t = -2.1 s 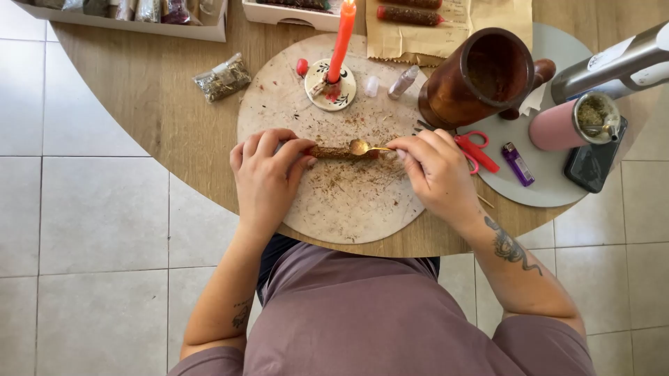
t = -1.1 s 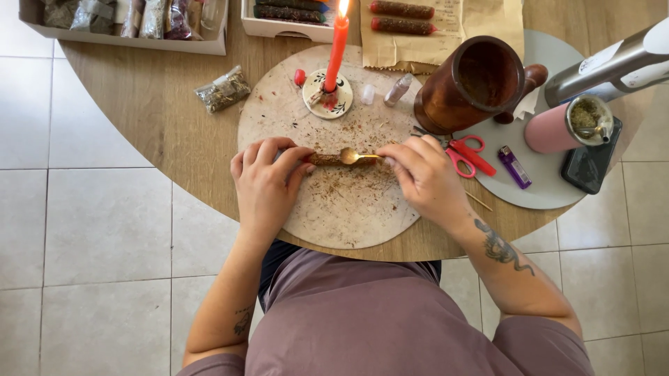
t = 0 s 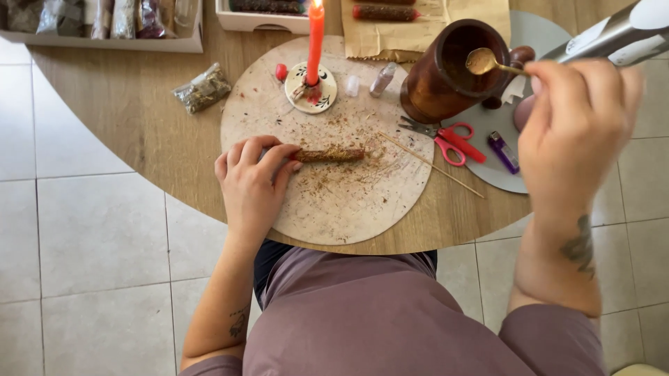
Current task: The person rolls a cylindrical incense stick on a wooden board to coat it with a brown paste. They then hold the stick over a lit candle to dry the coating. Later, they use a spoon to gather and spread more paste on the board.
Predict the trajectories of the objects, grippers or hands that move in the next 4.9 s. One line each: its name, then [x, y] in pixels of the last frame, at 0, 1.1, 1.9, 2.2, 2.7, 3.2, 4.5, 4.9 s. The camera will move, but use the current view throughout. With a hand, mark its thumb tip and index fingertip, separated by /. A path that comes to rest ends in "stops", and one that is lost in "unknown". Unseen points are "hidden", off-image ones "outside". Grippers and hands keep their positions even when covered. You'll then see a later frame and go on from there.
small gold spoon with white handle: [510, 69] [487, 82] [347, 148] [335, 154] [349, 150] [331, 155] [353, 154] [507, 65]
right hand: [548, 70]/[534, 67] [511, 76]/[496, 82] [365, 151]/[353, 147] [359, 156]/[345, 152] [361, 146]/[357, 145] [346, 147]/[332, 149] [364, 150]/[355, 148] [528, 60]/[523, 62]

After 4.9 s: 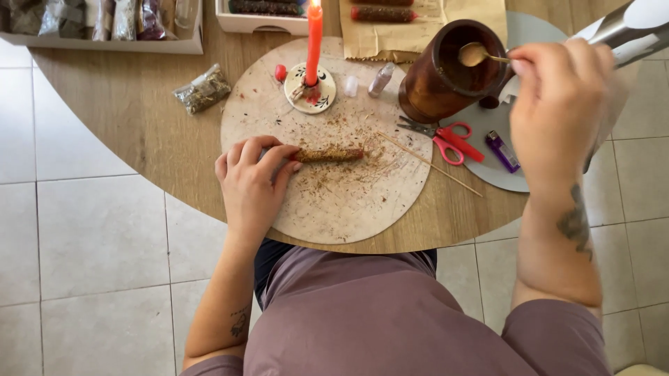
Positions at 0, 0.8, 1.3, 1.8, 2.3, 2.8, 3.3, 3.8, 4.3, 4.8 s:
small gold spoon with white handle: [502, 60] [491, 76] [399, 138] [392, 145] [489, 75] [472, 75] [488, 75] [383, 143] [379, 150] [379, 150]
right hand: [523, 54]/[518, 56] [510, 71]/[499, 70] [411, 140]/[402, 139] [413, 156]/[390, 146] [517, 75]/[495, 73] [483, 73]/[463, 72] [503, 75]/[496, 69] [398, 149]/[384, 145] [408, 159]/[386, 149] [396, 159]/[384, 151]

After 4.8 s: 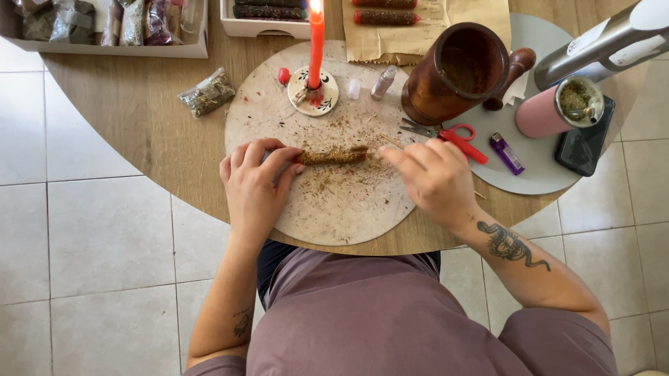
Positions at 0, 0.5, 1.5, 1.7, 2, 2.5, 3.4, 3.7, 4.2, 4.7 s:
herb-coated red candle stick: [328, 157] [329, 156] [327, 156] [327, 157] [327, 158] [327, 157] [324, 171] [324, 168] [322, 158] [322, 150]
small gold spoon with white handle: [380, 153] [417, 142] stops
left hand: [301, 165]/[296, 154] [301, 164]/[295, 155] [301, 165]/[295, 157] [301, 166]/[295, 158] [302, 165]/[296, 157] [302, 166]/[294, 158] [300, 187]/[287, 157] [364, 223]/[331, 168] [371, 223]/[329, 154] [369, 208]/[326, 138]
right hand: [397, 161]/[386, 153] [366, 177]/[361, 151] [356, 181]/[355, 148] [349, 183]/[345, 151] [342, 183]/[340, 150] [344, 173]/[339, 145] [350, 178]/[346, 154] [338, 204]/[336, 169] [331, 195]/[333, 152] [328, 179]/[331, 139]

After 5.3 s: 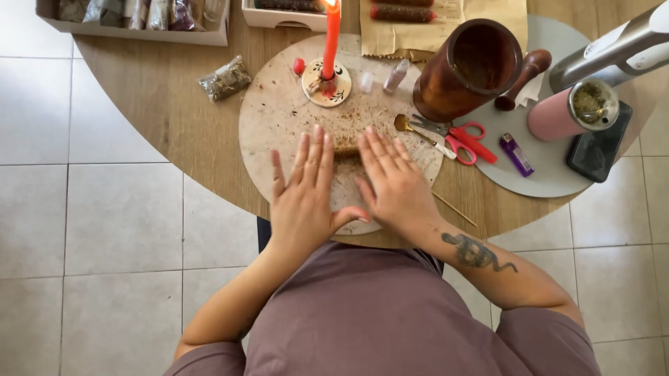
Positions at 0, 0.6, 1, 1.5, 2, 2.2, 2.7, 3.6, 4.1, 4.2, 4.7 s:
herb-coated red candle stick: [339, 154] [336, 160] [340, 163] [339, 165] [340, 165] [339, 164] [363, 116] [378, 101] [376, 103] [375, 100] [372, 110]
left hand: [374, 223]/[330, 137] [378, 212]/[339, 139] [380, 229]/[342, 150] [383, 233]/[342, 156] [361, 206]/[341, 148] [324, 174]/[317, 160] [379, 142]/[366, 98] [389, 127]/[398, 96] [386, 120]/[397, 99] [378, 109]/[397, 90] [376, 103]/[395, 81]
right hand: [353, 178]/[356, 138] [339, 180]/[343, 141] [340, 196]/[346, 153] [342, 206]/[346, 158] [358, 186]/[349, 158] [358, 169]/[359, 150] [381, 142]/[402, 131] [377, 143]/[380, 122] [372, 149]/[376, 135] [376, 150]/[381, 138] [371, 155]/[377, 140]

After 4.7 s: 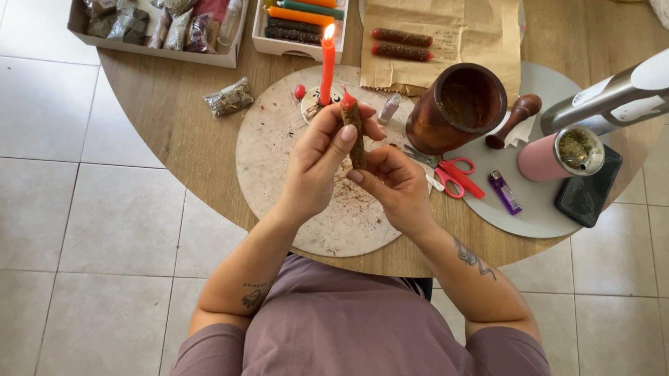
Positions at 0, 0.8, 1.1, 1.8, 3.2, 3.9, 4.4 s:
herb-coated red candle stick: [353, 133] [348, 138] [347, 143] [355, 138] [359, 130] [384, 154] [386, 151]
left hand: [352, 127]/[372, 109] [344, 121]/[369, 112] [327, 112]/[362, 115] [354, 133]/[375, 131] [361, 153]/[381, 133] [373, 167]/[376, 144] [371, 168]/[370, 144]
right hand: [354, 175]/[361, 162] [349, 180]/[356, 163] [356, 178]/[357, 169] [364, 179]/[356, 173] [370, 167]/[380, 147] [388, 156]/[391, 140] [399, 152]/[401, 136]

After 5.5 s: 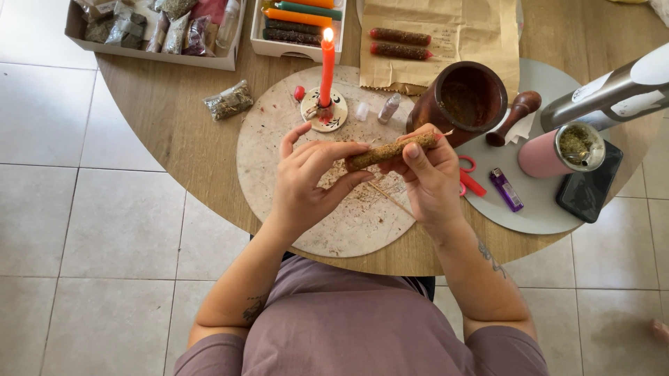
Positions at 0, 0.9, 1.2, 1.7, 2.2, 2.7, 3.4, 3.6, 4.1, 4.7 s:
herb-coated red candle stick: [392, 150] [387, 152] [385, 152] [385, 152] [384, 150] [376, 156] [375, 159] [368, 161] [371, 163] [370, 134]
left hand: [371, 174]/[362, 147] [366, 167]/[357, 143] [357, 159]/[354, 146] [357, 156]/[356, 137] [347, 154]/[350, 136] [361, 164]/[358, 145] [369, 170]/[367, 151] [363, 170]/[358, 152] [365, 172]/[358, 158] [360, 157]/[378, 143]
right hand: [412, 145]/[405, 142] [408, 152]/[408, 147] [404, 155]/[405, 148] [404, 155]/[405, 142] [397, 157]/[403, 140] [385, 163]/[396, 141] [379, 165]/[390, 147] [373, 167]/[387, 143] [377, 171]/[392, 152] [358, 177]/[359, 151]

